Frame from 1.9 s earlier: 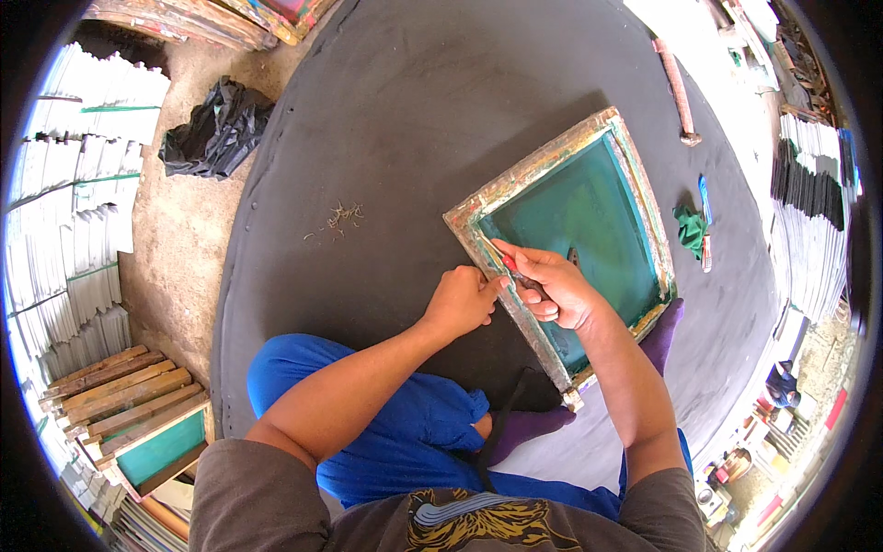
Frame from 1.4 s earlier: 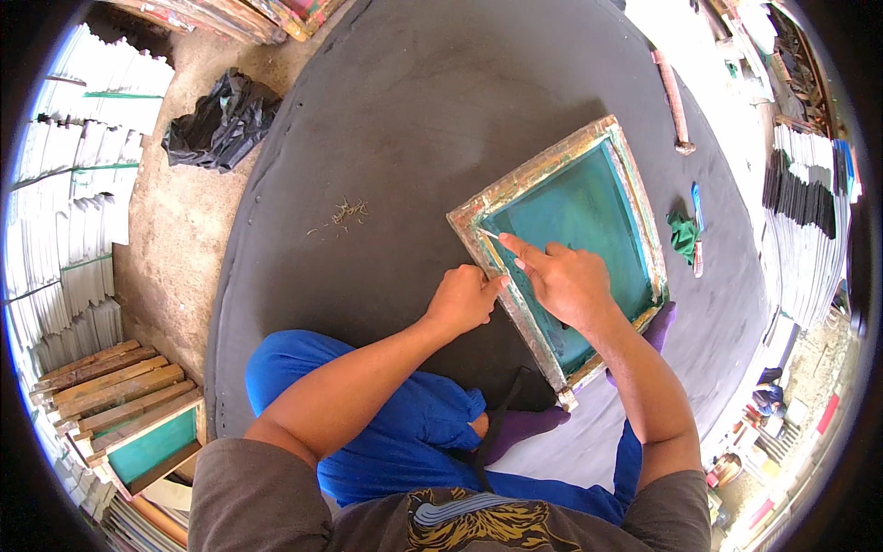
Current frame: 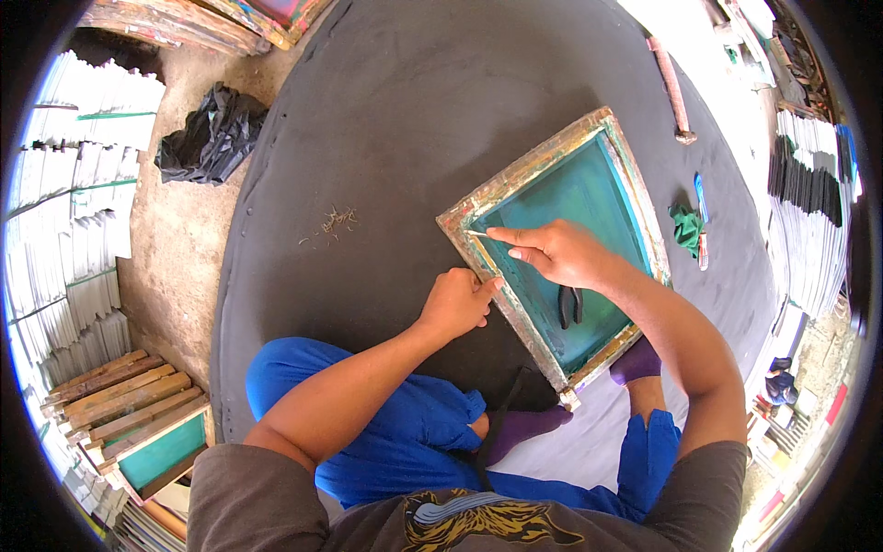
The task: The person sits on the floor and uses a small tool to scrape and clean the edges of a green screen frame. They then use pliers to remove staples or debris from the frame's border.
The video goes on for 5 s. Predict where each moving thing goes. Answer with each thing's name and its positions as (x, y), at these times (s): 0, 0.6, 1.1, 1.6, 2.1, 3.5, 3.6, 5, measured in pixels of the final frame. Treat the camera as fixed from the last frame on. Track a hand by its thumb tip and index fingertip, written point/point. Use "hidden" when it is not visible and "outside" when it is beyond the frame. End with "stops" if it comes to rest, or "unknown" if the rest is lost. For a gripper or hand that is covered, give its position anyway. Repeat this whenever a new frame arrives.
wooden screen frame with green mesh: (560, 248) (568, 254) (576, 255) (573, 262) (573, 254) (547, 220) (543, 207) (571, 208)
red-handled screwdriver: (502, 239) (520, 266) (534, 327) (514, 341) (549, 334) (591, 210) stops
left hand: (502, 282)/(486, 299) (506, 285)/(478, 298) (472, 219)/(447, 203) (445, 248)/(414, 237) (444, 289)/(401, 275) (431, 263)/(399, 251) (435, 271)/(405, 265) (514, 327)/(509, 291)
right hand: (513, 256)/(495, 232) (512, 272)/(502, 238) (512, 331)/(530, 306) (512, 336)/(518, 312) (539, 327)/(546, 305) (626, 258)/(646, 238) (628, 233)/(644, 211) (599, 223)/(596, 205)

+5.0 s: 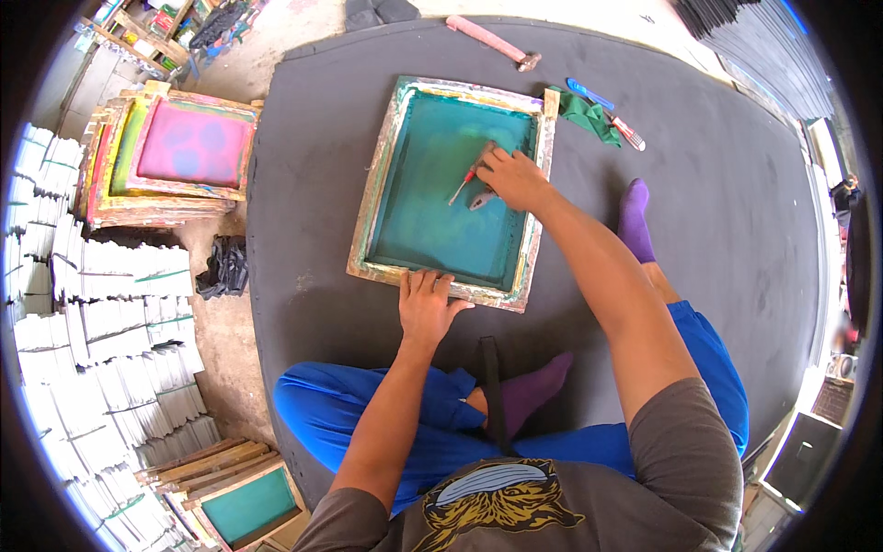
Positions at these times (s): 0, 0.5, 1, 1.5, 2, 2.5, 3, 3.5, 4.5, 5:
wooden screen frame with green mesh: (454, 190) (451, 186) (451, 186) (441, 202) stops
black-handled pliers: (483, 199) (478, 199) (546, 305) (521, 307) (520, 309) (519, 311) (519, 309) (516, 310) (478, 304) (454, 310)
left hand: (470, 304)/(447, 277) (469, 297)/(448, 270) (486, 302)/(484, 277) (458, 322)/(463, 300) (465, 319)/(472, 302) (464, 319)/(470, 301) (461, 318)/(469, 298) (459, 322)/(465, 302) (447, 292)/(447, 289) (335, 275)/(342, 285)
right hand: (499, 185)/(485, 174) (493, 220)/(505, 206) (542, 311)/(550, 316) (529, 322)/(539, 313) (533, 320)/(541, 311) (531, 322)/(537, 313) (536, 315)/(527, 305) (537, 317)/(528, 310) (482, 330)/(483, 325) (442, 323)/(453, 324)

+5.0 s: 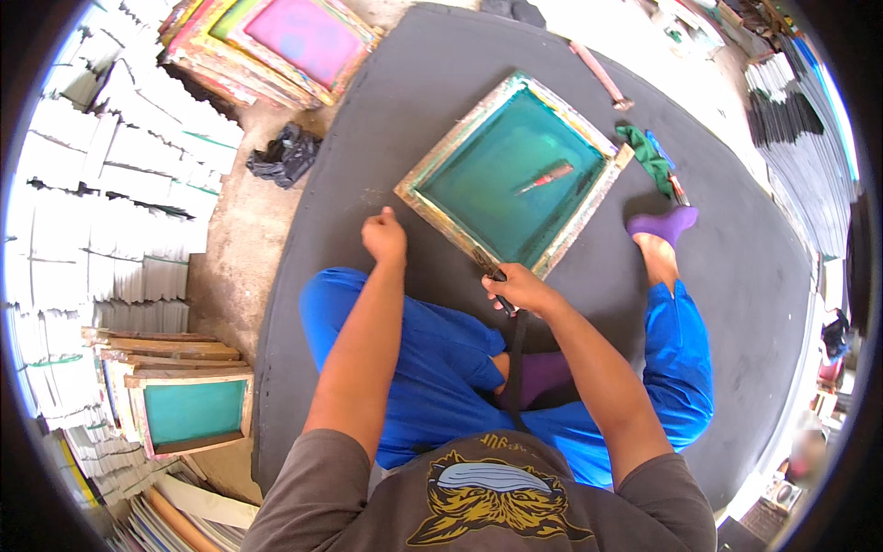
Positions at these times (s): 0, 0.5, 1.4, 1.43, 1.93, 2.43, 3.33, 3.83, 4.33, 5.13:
black-handled pliers: (494, 276) (545, 301) (537, 302) (537, 303) (511, 307) (494, 323) (547, 305) (547, 294) (549, 292) (525, 313)
left hand: (388, 208)/(389, 221) (405, 210)/(389, 208) (438, 228)/(413, 203) (438, 228)/(413, 203) (485, 271)/(485, 273) (475, 283)/(474, 291) (502, 284)/(496, 262) (513, 301)/(511, 278) (516, 298)/(514, 277) (506, 294)/(504, 287)
right hand: (483, 282)/(489, 289) (542, 316)/(552, 312) (541, 316)/(542, 309) (541, 315)/(542, 308) (501, 320)/(502, 323) (481, 328)/(485, 335) (544, 325)/(558, 321) (559, 312)/(563, 313) (568, 309)/(568, 302) (527, 330)/(527, 322)

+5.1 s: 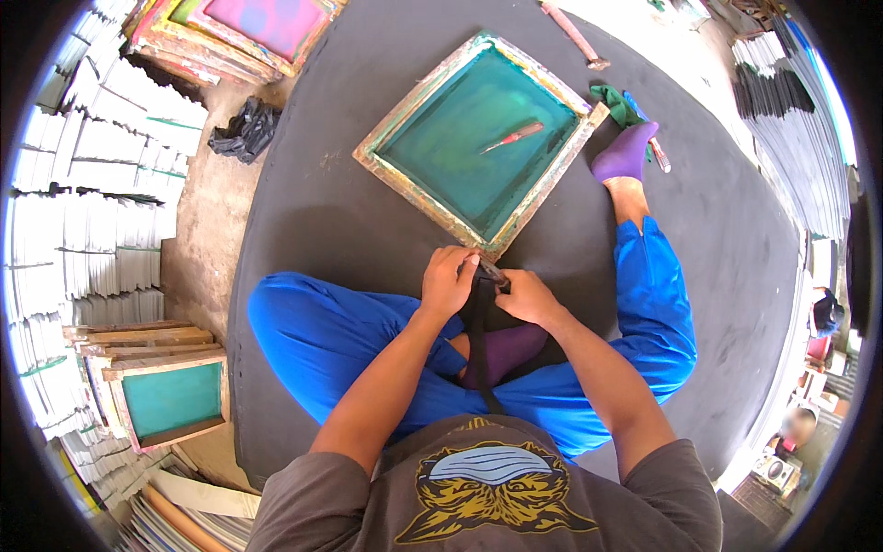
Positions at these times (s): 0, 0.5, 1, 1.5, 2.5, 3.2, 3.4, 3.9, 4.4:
left hand: (474, 257)/(472, 250) (404, 227)/(404, 234) (383, 194)/(372, 191) (473, 254)/(476, 226) (471, 258)/(470, 227) (479, 249)/(480, 243) (476, 248)/(475, 243) (476, 247)/(474, 241) (472, 239)/(470, 230)
right hand: (499, 296)/(499, 287) (489, 276)/(489, 288) (483, 279)/(489, 288) (493, 268)/(502, 285) (499, 287)/(502, 289) (501, 283)/(500, 290) (499, 280)/(497, 286) (493, 281)/(493, 288) (484, 285)/(483, 290)

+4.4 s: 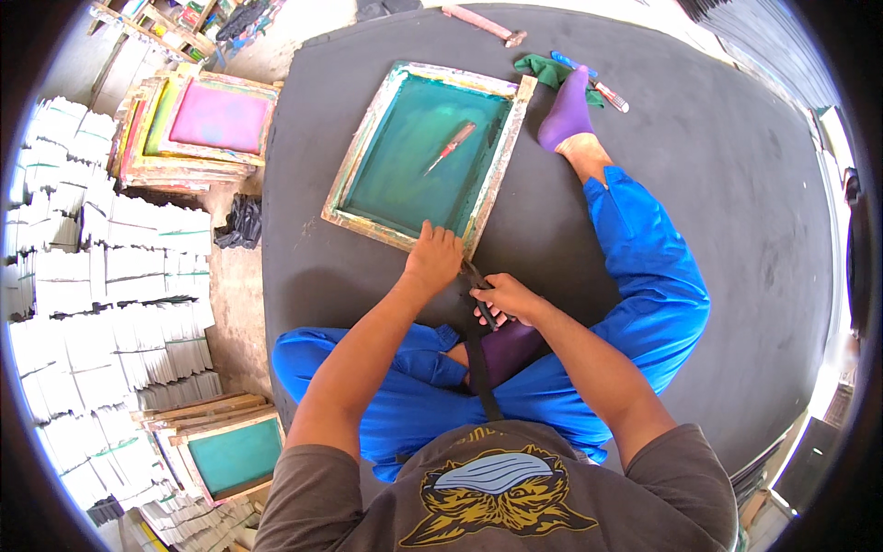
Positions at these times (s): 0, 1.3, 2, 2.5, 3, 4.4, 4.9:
black-handled pliers: (480, 287) (485, 268) (482, 274) (489, 281) (483, 276) (390, 281) (501, 260)
left hand: (453, 254)/(449, 246) (448, 272)/(446, 248) (448, 268)/(445, 246) (449, 269)/(446, 246) (449, 271)/(446, 248) (331, 251)/(338, 260) (471, 259)/(465, 251)
right hand: (474, 293)/(477, 298) (488, 284)/(496, 283) (479, 285)/(490, 288) (478, 284)/(484, 295) (484, 290)/(492, 290) (379, 283)/(392, 291) (489, 256)/(488, 265)

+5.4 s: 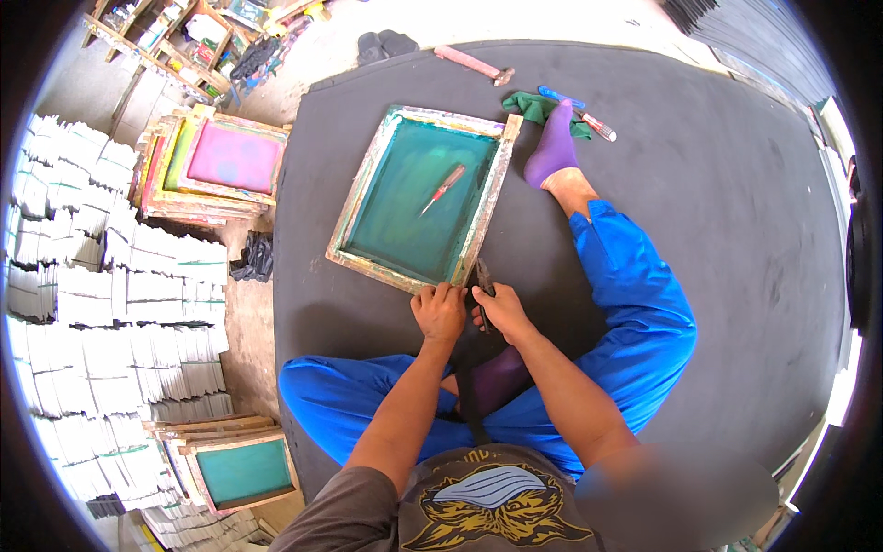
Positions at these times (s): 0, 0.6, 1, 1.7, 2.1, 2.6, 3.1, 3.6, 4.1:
black-handled pliers: (484, 290) (484, 290) (488, 294) (476, 310) (466, 320) (473, 322) (461, 319) (462, 317) (490, 299)
left hand: (462, 291)/(458, 288) (465, 286)/(454, 286) (462, 279)/(453, 281) (392, 285)/(390, 289) (360, 287)/(356, 287) (447, 300)/(448, 289) (434, 300)/(439, 286) (436, 299)/(440, 279) (468, 284)/(468, 265)
right hand: (474, 288)/(475, 297) (475, 292)/(477, 301) (478, 296)/(480, 303) (465, 310)/(471, 319) (456, 321)/(465, 328) (462, 321)/(466, 329) (450, 320)/(458, 331) (453, 326)/(463, 330) (483, 309)/(493, 315)

